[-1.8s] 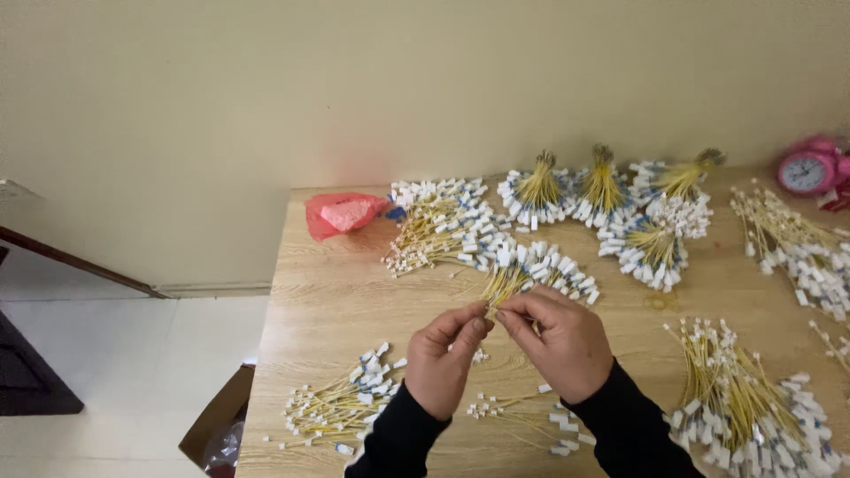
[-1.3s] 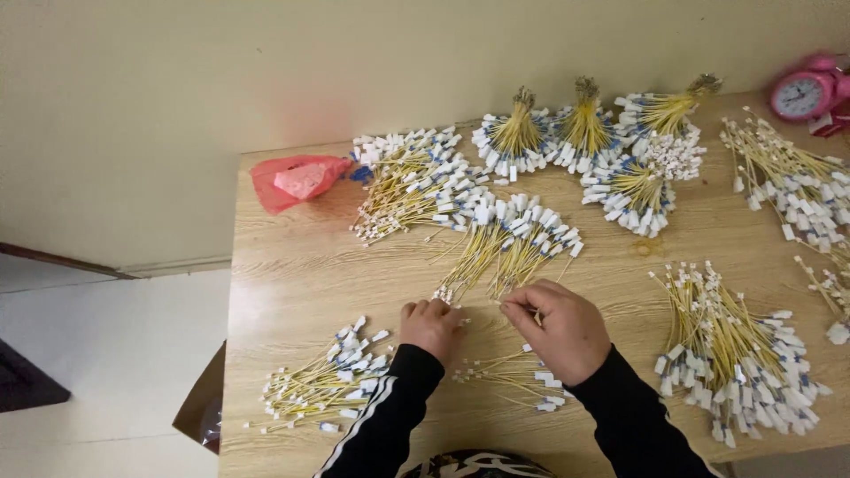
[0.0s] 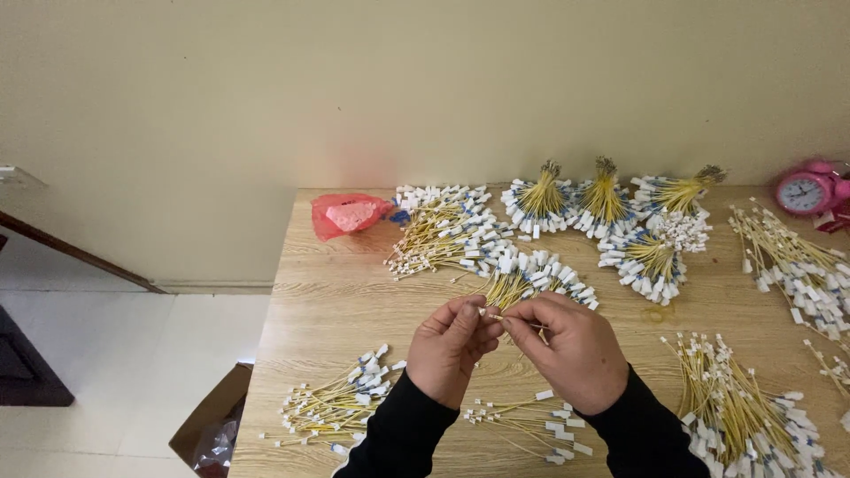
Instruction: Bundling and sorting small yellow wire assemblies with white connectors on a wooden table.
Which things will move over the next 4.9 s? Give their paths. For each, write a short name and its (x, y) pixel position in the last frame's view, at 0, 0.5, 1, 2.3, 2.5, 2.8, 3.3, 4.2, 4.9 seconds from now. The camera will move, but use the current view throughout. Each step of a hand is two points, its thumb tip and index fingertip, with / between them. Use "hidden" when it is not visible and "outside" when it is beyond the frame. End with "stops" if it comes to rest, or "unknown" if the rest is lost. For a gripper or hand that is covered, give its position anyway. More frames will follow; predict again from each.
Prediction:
yellow wire assembly with white connector: (529, 325) (530, 326) (524, 325) (520, 326) (521, 327) (517, 336) (531, 417) hidden hidden
yellow wire assembly with white connector: hidden hidden hidden hidden hidden hidden (572, 335) (532, 296) (523, 304)
left hand: (472, 308)/(483, 301) (477, 311)/(483, 306) (473, 313)/(482, 308) (481, 320)/(486, 314) (484, 320)/(490, 315) (486, 329)/(491, 327) (490, 416)/(492, 412) (521, 313)/(535, 315) (499, 316)/(511, 309)
right hand: (510, 321)/(506, 323) (507, 322)/(512, 326) (505, 321)/(509, 328) (505, 321)/(508, 329) (506, 323)/(506, 331) (502, 330)/(507, 341) (591, 323)/(595, 333) (533, 295)/(528, 299) (536, 304)/(527, 278)

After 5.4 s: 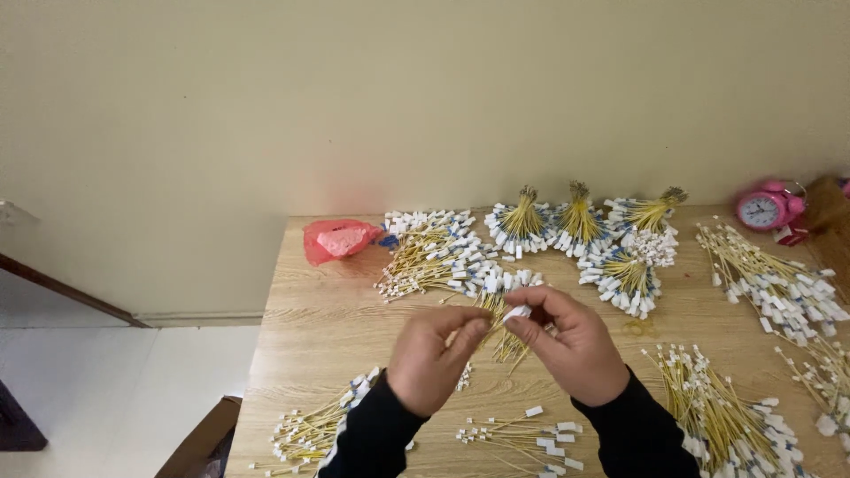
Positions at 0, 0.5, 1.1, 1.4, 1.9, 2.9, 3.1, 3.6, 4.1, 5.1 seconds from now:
yellow wire assembly with white connector: (502, 321) (503, 324) (493, 313) (477, 331) (485, 329) (484, 326) (484, 325) (493, 330) (486, 331) (522, 353)
left hand: (485, 322)/(495, 317) (474, 337)/(474, 347) (457, 330)/(455, 341) (465, 328)/(466, 337) (457, 328)/(459, 331) (462, 327)/(467, 336) (467, 329)/(470, 332) (458, 325)/(468, 331) (460, 329)/(465, 334) (470, 376)/(466, 374)
right hand: (510, 325)/(503, 302) (515, 321)/(510, 298) (502, 314)/(505, 296) (475, 335)/(475, 339) (481, 330)/(480, 337) (479, 327)/(476, 333) (481, 327)/(479, 330) (487, 330)/(487, 330) (481, 333)/(479, 333) (510, 354)/(513, 354)

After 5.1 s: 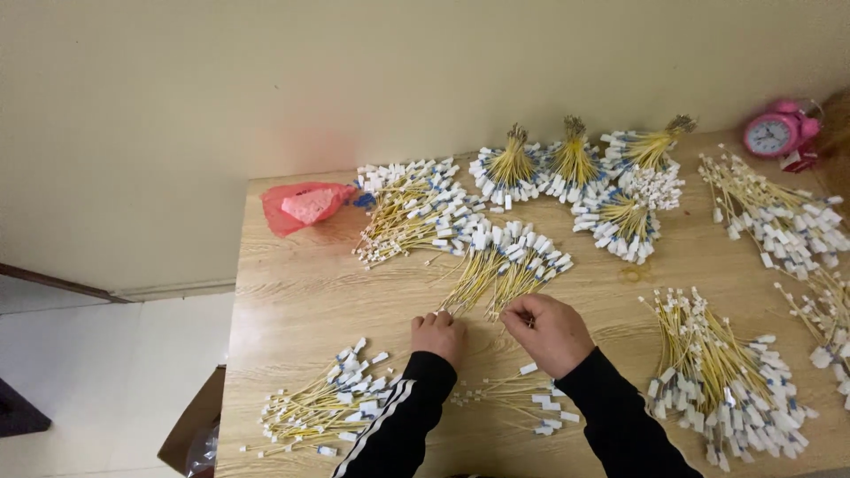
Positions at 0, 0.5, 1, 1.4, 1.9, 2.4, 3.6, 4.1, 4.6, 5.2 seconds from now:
yellow wire assembly with white connector: (515, 316) (508, 308) (503, 311) (502, 313) (503, 315) stops
tiny white connector housing: hidden (457, 296) (459, 308) (460, 309) (461, 311) (461, 309) (468, 310) (465, 310) (455, 300) (460, 310)
left hand: (463, 334)/(458, 332) (452, 301)/(449, 292) (452, 316)/(451, 304) (452, 317)/(453, 304) (455, 317)/(456, 304) (454, 316)/(455, 303) (461, 314)/(466, 313) (457, 309)/(463, 311) (445, 306)/(450, 296) (449, 313)/(458, 299)
right hand: (503, 319)/(506, 318) (492, 306)/(501, 322) (484, 311)/(486, 322) (482, 312)/(486, 323) (487, 316)/(487, 325) (483, 311)/(491, 327) (482, 315)/(486, 322) (475, 316)/(477, 319) (479, 312)/(485, 323) (478, 317)/(481, 329)

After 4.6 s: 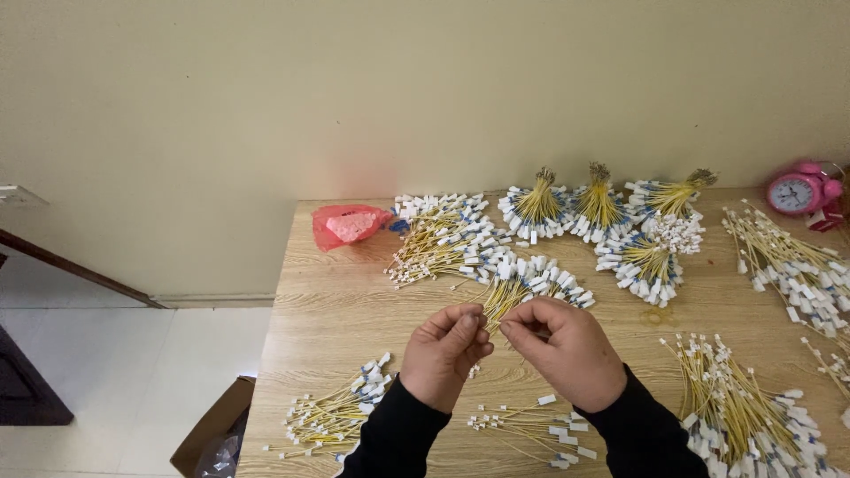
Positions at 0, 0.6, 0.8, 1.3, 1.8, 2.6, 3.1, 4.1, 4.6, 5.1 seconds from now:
yellow wire assembly with white connector: (523, 327) (521, 332) (521, 333) (521, 334) (513, 339) (530, 416) hidden hidden hidden hidden
yellow wire assembly with white connector: hidden hidden hidden hidden hidden (547, 331) (540, 305) (524, 303) (500, 319) (507, 318)
left hand: (473, 320)/(478, 312) (476, 326)/(486, 315) (477, 326)/(486, 313) (485, 331)/(493, 319) (491, 341)/(501, 331) (497, 415)/(504, 406) (509, 346)/(499, 326) (476, 318)/(478, 317) (487, 322)/(486, 318) (484, 317)/(482, 308)
right hand: (506, 326)/(510, 337) (505, 330)/(506, 341) (505, 331)/(506, 342) (509, 331)/(511, 340) (502, 338)/(508, 354) (555, 305)/(570, 307) (547, 285)/(549, 295) (560, 279)/(564, 271) (500, 322)/(498, 322) (510, 320)/(506, 325)

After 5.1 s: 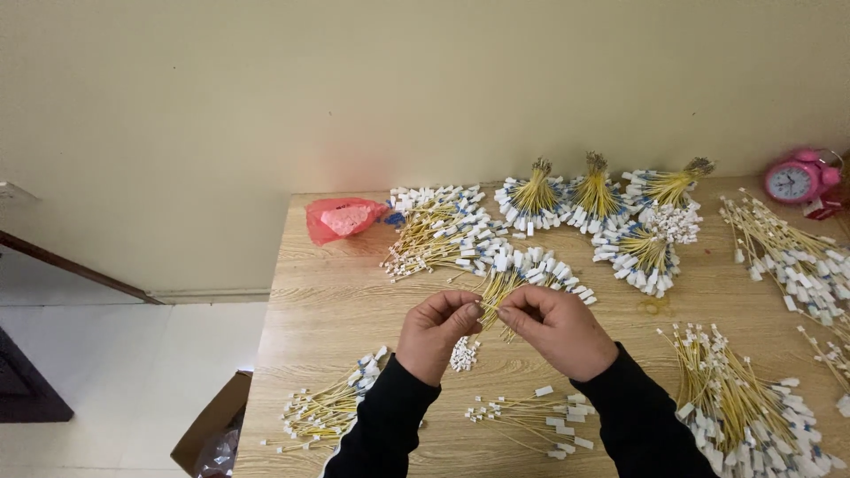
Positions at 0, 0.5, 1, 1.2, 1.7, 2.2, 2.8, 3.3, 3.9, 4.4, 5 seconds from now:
yellow wire assembly with white connector: (502, 309) (499, 309) (496, 309) (497, 307) (505, 308) (514, 312) (507, 323) (529, 342) (520, 324) (509, 322) (518, 328)
left hand: (479, 308)/(477, 300) (483, 312)/(483, 306) (481, 311)/(481, 309) (481, 308)/(481, 308) (478, 307)/(483, 312) (480, 306)/(481, 315) (470, 322)/(470, 319) (479, 350)/(474, 346) (485, 319)/(485, 315) (479, 325)/(481, 317) (485, 328)/(489, 319)
right hand: (505, 312)/(500, 316) (495, 310)/(494, 316) (494, 310)/(494, 316) (493, 308)/(492, 312) (497, 307)/(498, 311) (501, 309)/(503, 312) (500, 326)/(503, 328) (522, 345)/(526, 351) (512, 326)/(513, 331) (498, 322)/(503, 335) (503, 328)/(511, 335)

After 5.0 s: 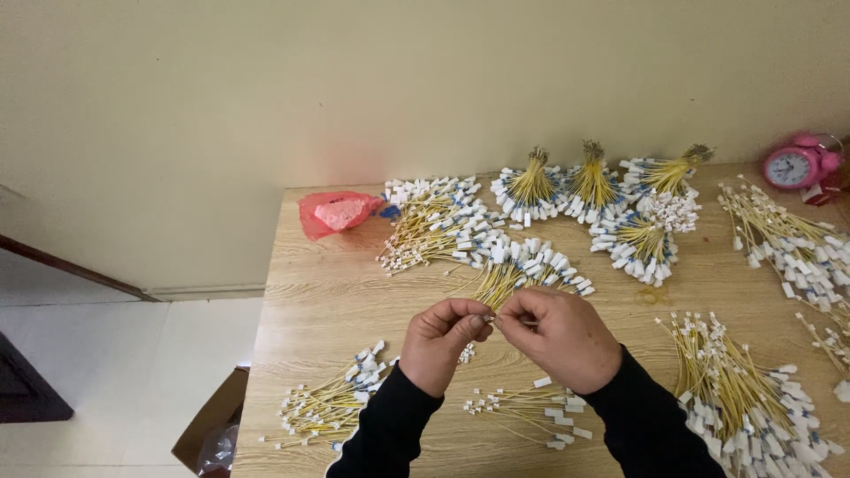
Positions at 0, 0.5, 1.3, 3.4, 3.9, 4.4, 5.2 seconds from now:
yellow wire assembly with white connector: (515, 320) (506, 323) (535, 307) (566, 304) (569, 293) (548, 301) (533, 372)
tiny white connector housing: (487, 319) (486, 320) hidden (555, 303) (558, 292) (534, 301) (505, 365)
left hand: (482, 320)/(486, 311) (481, 321)/(482, 309) (515, 312)/(517, 310) unknown
right hand: (500, 320)/(508, 327) (499, 323)/(505, 337) (529, 304)/(543, 318) (565, 306)/(562, 307) (571, 293)/(566, 292) (544, 301)/(546, 305) (522, 353)/(521, 351)

